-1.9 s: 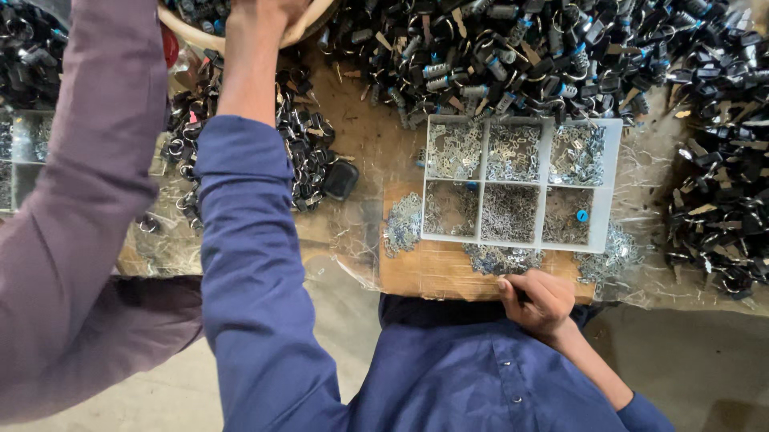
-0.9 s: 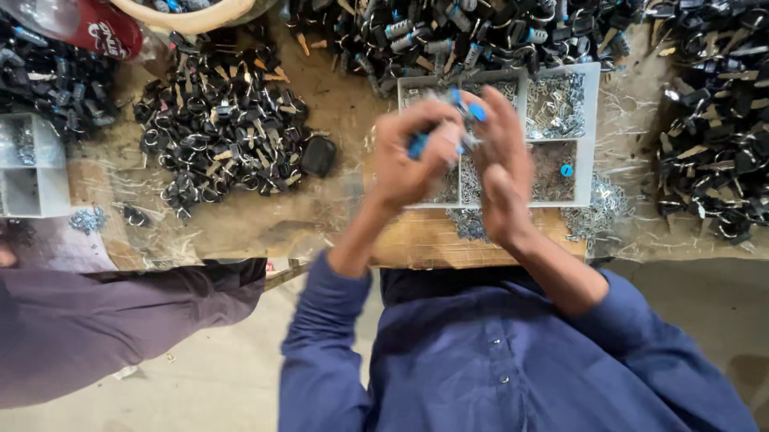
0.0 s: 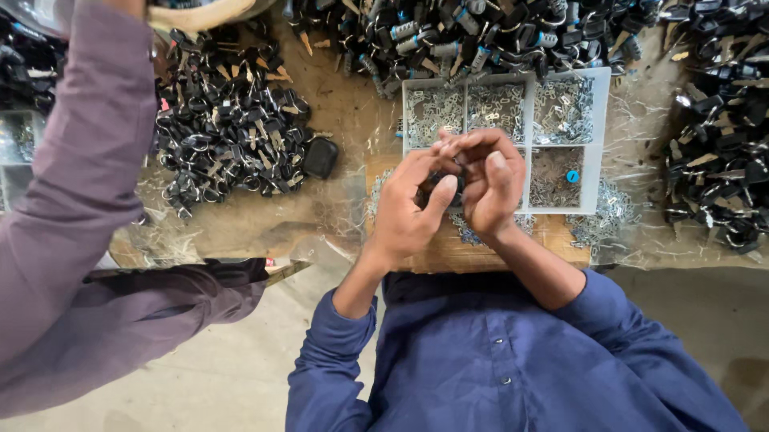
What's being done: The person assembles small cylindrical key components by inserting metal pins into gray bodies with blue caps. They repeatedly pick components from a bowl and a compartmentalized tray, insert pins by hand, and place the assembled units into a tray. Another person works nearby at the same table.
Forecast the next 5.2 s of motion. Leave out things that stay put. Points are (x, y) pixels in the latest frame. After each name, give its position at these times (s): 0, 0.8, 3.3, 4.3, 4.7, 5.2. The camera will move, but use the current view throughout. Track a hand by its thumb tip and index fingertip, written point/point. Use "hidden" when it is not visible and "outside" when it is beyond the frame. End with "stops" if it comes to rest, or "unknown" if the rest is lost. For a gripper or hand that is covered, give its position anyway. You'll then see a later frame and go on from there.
left hand: (444, 184)/(445, 168) outside unknown
right hand: (498, 157)/(469, 142) (410, 200)/(403, 152) (408, 183)/(404, 169) stops

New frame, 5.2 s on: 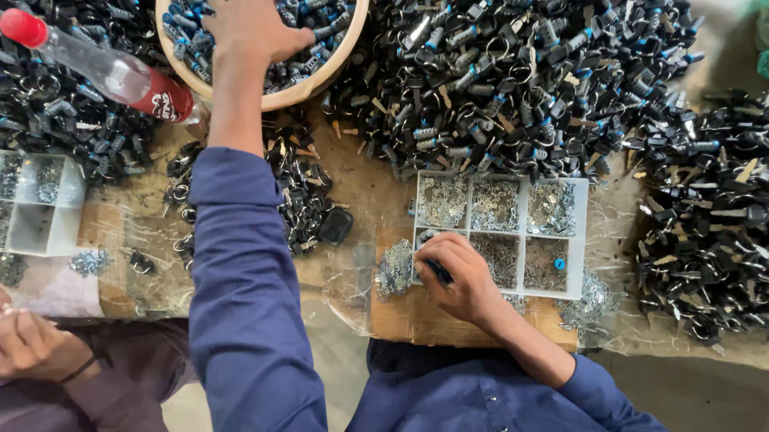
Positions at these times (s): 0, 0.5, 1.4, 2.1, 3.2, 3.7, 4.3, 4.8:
second handful of gray lock cylinders with blue caps: hidden hidden (298, 23) hidden (601, 271) (593, 270) (537, 260) (537, 260)
right hand: (419, 263)/(419, 255) (420, 265)/(420, 258) (422, 265)/(421, 257) (423, 264)/(423, 256) (639, 250)/(622, 232) (624, 247)/(616, 246) (517, 287)/(555, 234) (500, 279)/(536, 228)

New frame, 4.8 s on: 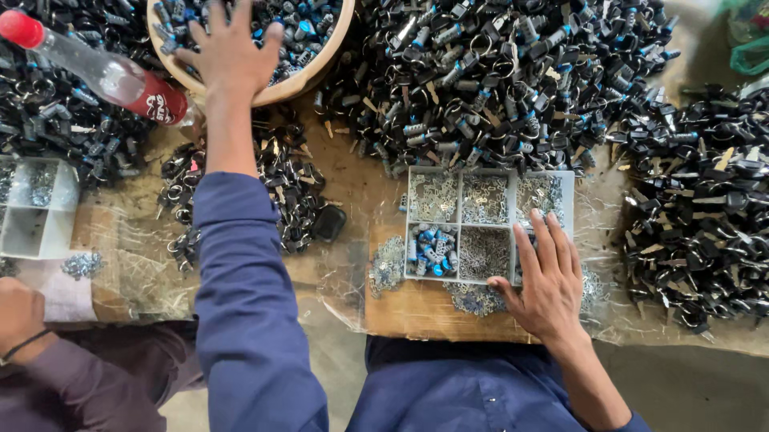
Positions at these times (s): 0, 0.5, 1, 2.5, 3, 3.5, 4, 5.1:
left hand: (267, 30)/outside (286, 40)/(252, 29) (288, 31)/(259, 16) (286, 33)/(264, 13) (285, 33)/(265, 24) (271, 17)/(259, 15) (285, 25)/(268, 33) (293, 30)/(269, 32)
right hand: (490, 274)/(524, 224) (524, 254)/(534, 253) (518, 254)/(529, 251) (482, 284)/(531, 223) (485, 275)/(532, 214) (488, 281)/(532, 223) (485, 281)/(534, 223) (483, 289)/(530, 233)

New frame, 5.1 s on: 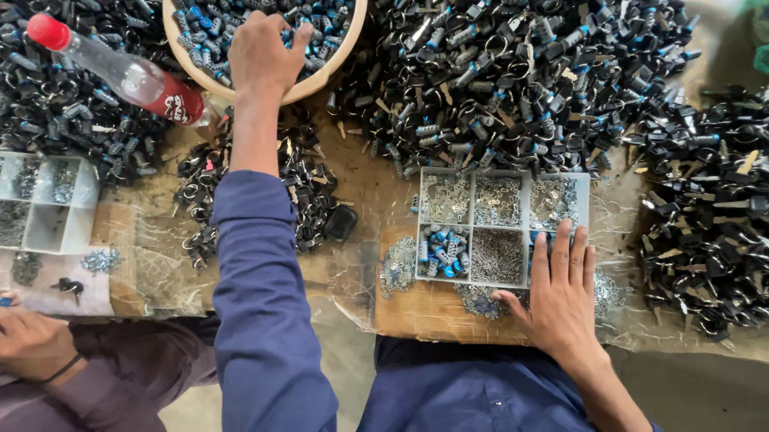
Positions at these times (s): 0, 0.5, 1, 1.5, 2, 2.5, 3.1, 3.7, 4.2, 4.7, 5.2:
small handful of gray lock cylinders with blue caps: hidden hidden (257, 1) (426, 134) (571, 249) hidden hidden hidden hidden hidden hidden
single gray lock cylinder with blue cap: hidden hidden hidden hidden hidden (588, 283) (594, 287) (646, 301) (623, 299) (552, 286) (543, 281)
left hand: (307, 28)/(284, 29) outside outside (605, 272)/(605, 249) (607, 257)/(605, 242) (469, 282)/(476, 257) (413, 222)/(413, 201) (592, 299)/(582, 245) (512, 300)/(491, 251) (501, 286)/(495, 274) (513, 279)/(510, 270)
right hand: (497, 290)/(546, 233) (492, 284)/(538, 234) (512, 285)/(548, 237) (672, 297)/(644, 253) (645, 272)/(624, 243) (569, 272)/(570, 255) (569, 281)/(580, 268) (637, 307)/(656, 302) (633, 306)/(628, 295) (561, 291)/(558, 276) (536, 294)/(546, 267)

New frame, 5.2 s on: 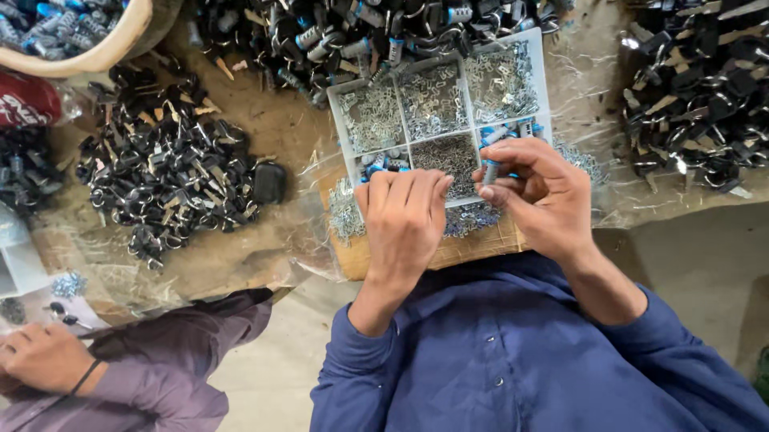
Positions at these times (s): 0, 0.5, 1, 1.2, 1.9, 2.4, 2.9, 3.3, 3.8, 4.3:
single gray lock cylinder with blue cap: (490, 172) (485, 171) (479, 174) (477, 175) (478, 177) (478, 180) (473, 184) (486, 180) (480, 176) (481, 175)
left hand: (449, 181)/(443, 172) (455, 182)/(450, 175) (458, 186)/(453, 182) (456, 179)/(448, 175) (456, 183)/(447, 179) (466, 184)/(461, 178) (468, 188)/(464, 182) (459, 185)/(453, 172) (462, 177)/(452, 173) (459, 175)/(453, 170)
right hand: (486, 190)/(489, 154) (479, 191)/(485, 154) (476, 192)/(484, 159) (475, 191)/(484, 160) (479, 192)/(487, 160) (478, 193)/(487, 165) (474, 198)/(482, 182) (485, 197)/(488, 167) stops

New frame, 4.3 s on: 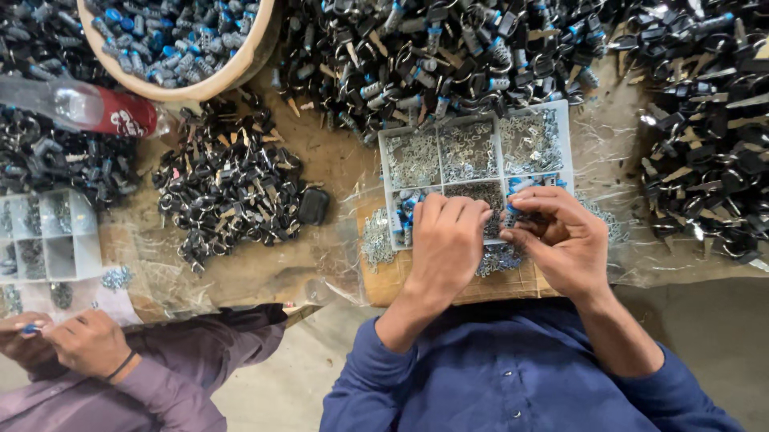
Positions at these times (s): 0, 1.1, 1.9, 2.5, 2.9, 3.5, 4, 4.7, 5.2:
single gray lock cylinder with blue cap: (509, 216) (513, 210) (500, 222) (507, 213) (504, 216) (496, 225) (507, 217) stops
left hand: (489, 214)/(484, 209) (490, 214)/(486, 209) (493, 223)/(488, 219) (486, 213)/(480, 209) (492, 219)/(491, 207) (486, 230)/(482, 220) (484, 215)/(482, 208) stops
right hand: (508, 232)/(516, 204) (516, 225)/(523, 195) (499, 235)/(508, 217) (509, 226)/(516, 202) (505, 228)/(511, 207) (499, 236)/(504, 218) (509, 230)/(515, 205) stops

